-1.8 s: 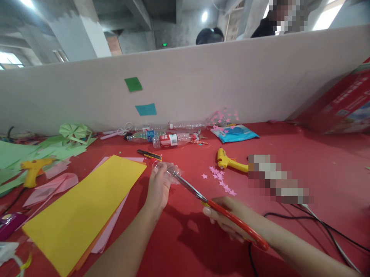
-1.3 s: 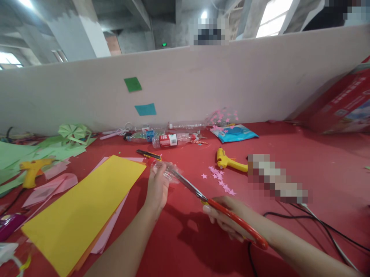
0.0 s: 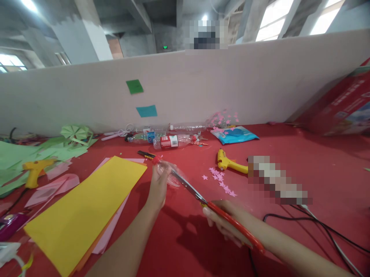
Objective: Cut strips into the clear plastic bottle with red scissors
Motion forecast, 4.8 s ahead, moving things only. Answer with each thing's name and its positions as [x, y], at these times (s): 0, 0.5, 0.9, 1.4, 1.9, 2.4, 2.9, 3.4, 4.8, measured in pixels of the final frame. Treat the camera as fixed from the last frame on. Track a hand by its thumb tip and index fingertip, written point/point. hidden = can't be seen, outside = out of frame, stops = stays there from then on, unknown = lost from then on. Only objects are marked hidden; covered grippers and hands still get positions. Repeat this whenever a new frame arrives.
cut clear plastic bottle top with red cap: [169, 172] [171, 173] [172, 174] [172, 174] [176, 176] [175, 176] [168, 173] [164, 171] [168, 171]
left hand: [170, 166]/[167, 166] [172, 169]/[168, 165] [177, 169]/[174, 167] [176, 169]/[173, 167] [182, 175]/[179, 170] [184, 175]/[180, 168] [167, 170]/[164, 164] [162, 166]/[162, 165] [165, 167]/[165, 163]
right hand: [198, 208]/[212, 225] [195, 212]/[214, 223] [198, 205]/[210, 223] [197, 208]/[214, 222] [199, 206]/[215, 221] [199, 203]/[213, 221] [199, 205]/[215, 216] [201, 208]/[218, 220] [201, 205]/[215, 219]

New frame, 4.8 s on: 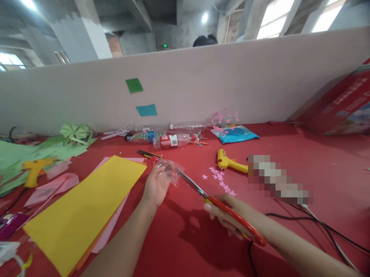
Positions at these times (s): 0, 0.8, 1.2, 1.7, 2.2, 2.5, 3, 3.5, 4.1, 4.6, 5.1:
red-handled scissors: [214, 201] [213, 208] [212, 207] [213, 207] [212, 207] [212, 208] [212, 207] stops
cut clear plastic bottle top with red cap: [168, 170] [167, 170] [167, 172] [167, 171] [169, 172] [170, 172] [172, 173] [175, 175] stops
left hand: [164, 167]/[164, 162] [166, 163]/[166, 164] [167, 164]/[166, 165] [166, 163]/[163, 165] [170, 165]/[166, 165] [169, 164]/[164, 164] [174, 167]/[170, 166] [179, 169]/[175, 167] [181, 170]/[176, 168] [181, 171]/[176, 168] [180, 172]/[175, 167]
right hand: [201, 204]/[215, 218] [200, 212]/[215, 224] [199, 212]/[215, 224] [196, 213]/[215, 224] [199, 210]/[214, 225] [195, 213]/[218, 223] [195, 210]/[215, 223] [196, 209]/[212, 223] stops

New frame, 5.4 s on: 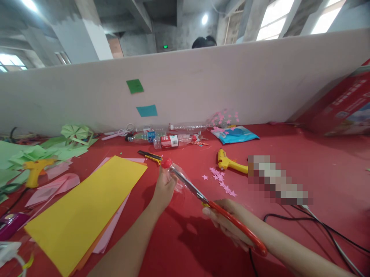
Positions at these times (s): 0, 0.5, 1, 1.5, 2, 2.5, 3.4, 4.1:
cut clear plastic bottle top with red cap: [175, 175] [171, 173] [168, 171] [163, 168] [165, 172] [168, 173] stops
left hand: [179, 173]/[175, 167] [174, 168]/[169, 165] [169, 169]/[165, 163] [161, 164]/[159, 163] [166, 165]/[163, 164] [169, 165]/[164, 166] [171, 166]/[165, 165] [175, 169]/[169, 167]
right hand: [199, 210]/[216, 223] [198, 207]/[214, 228] [202, 198]/[214, 217] [202, 206]/[221, 218] [200, 208]/[215, 227] stops

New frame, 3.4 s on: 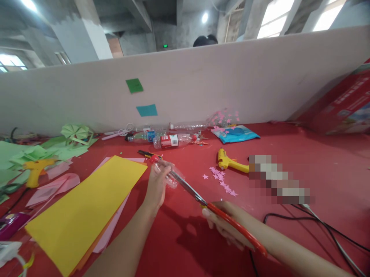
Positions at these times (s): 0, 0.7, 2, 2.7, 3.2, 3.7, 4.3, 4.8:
red-handled scissors: [212, 208] [212, 207] [213, 205] [215, 205] [214, 201] [213, 201] [217, 199] [219, 202]
cut clear plastic bottle top with red cap: [167, 172] [169, 172] [175, 176] [175, 176] [166, 169] [167, 170] [166, 170] [163, 170]
left hand: [171, 166]/[164, 164] [175, 168]/[168, 166] [182, 174]/[178, 168] [182, 175]/[177, 168] [169, 169]/[163, 162] [165, 167]/[164, 163] [162, 167]/[162, 163] [163, 164]/[161, 162]
right hand: [197, 209]/[213, 226] [197, 209]/[214, 227] [200, 207]/[216, 224] [197, 211]/[218, 223] [199, 205]/[216, 219] [199, 205]/[219, 215] [203, 205]/[219, 215] [205, 206]/[224, 218]

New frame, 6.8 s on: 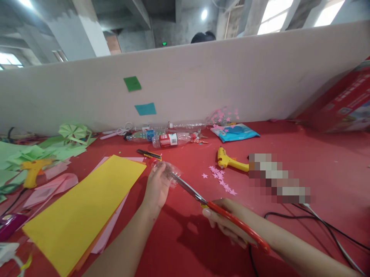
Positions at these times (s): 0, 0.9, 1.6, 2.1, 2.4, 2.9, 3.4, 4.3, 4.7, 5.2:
cut clear plastic bottle top with red cap: [168, 172] [167, 172] [170, 173] [169, 172] [172, 174] [172, 174] [175, 174] [175, 174] [175, 174] [164, 168]
left hand: [166, 163]/[165, 164] [166, 163]/[164, 163] [169, 165]/[165, 163] [170, 164]/[166, 164] [176, 168]/[171, 166] [175, 168]/[170, 165] [178, 170]/[174, 166] [180, 173]/[175, 165] [180, 174]/[176, 166] [168, 168]/[163, 162]
right hand: [200, 209]/[215, 226] [200, 208]/[215, 226] [201, 209]/[216, 225] [196, 211]/[217, 224] [198, 208]/[215, 223] [195, 209]/[215, 221] [198, 203]/[215, 222] stops

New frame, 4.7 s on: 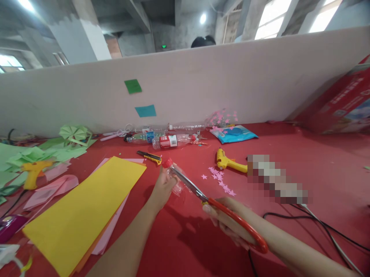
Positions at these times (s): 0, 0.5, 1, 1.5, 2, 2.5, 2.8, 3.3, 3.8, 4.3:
cut clear plastic bottle top with red cap: [175, 175] [165, 169] [164, 170] [163, 170] [165, 171] [167, 171] [167, 172] [167, 171] [171, 173] [171, 173]
left hand: [180, 175]/[176, 167] [169, 169]/[164, 163] [158, 167]/[158, 162] [160, 168]/[160, 162] [164, 165]/[162, 162] [166, 165]/[163, 163] [166, 165]/[164, 163] [166, 164]/[162, 163] [172, 168]/[166, 163] [171, 167]/[166, 163]
right hand: [199, 204]/[216, 224] [200, 202]/[216, 220] [202, 209]/[224, 213] [202, 204]/[217, 219] [199, 209]/[215, 223] stops

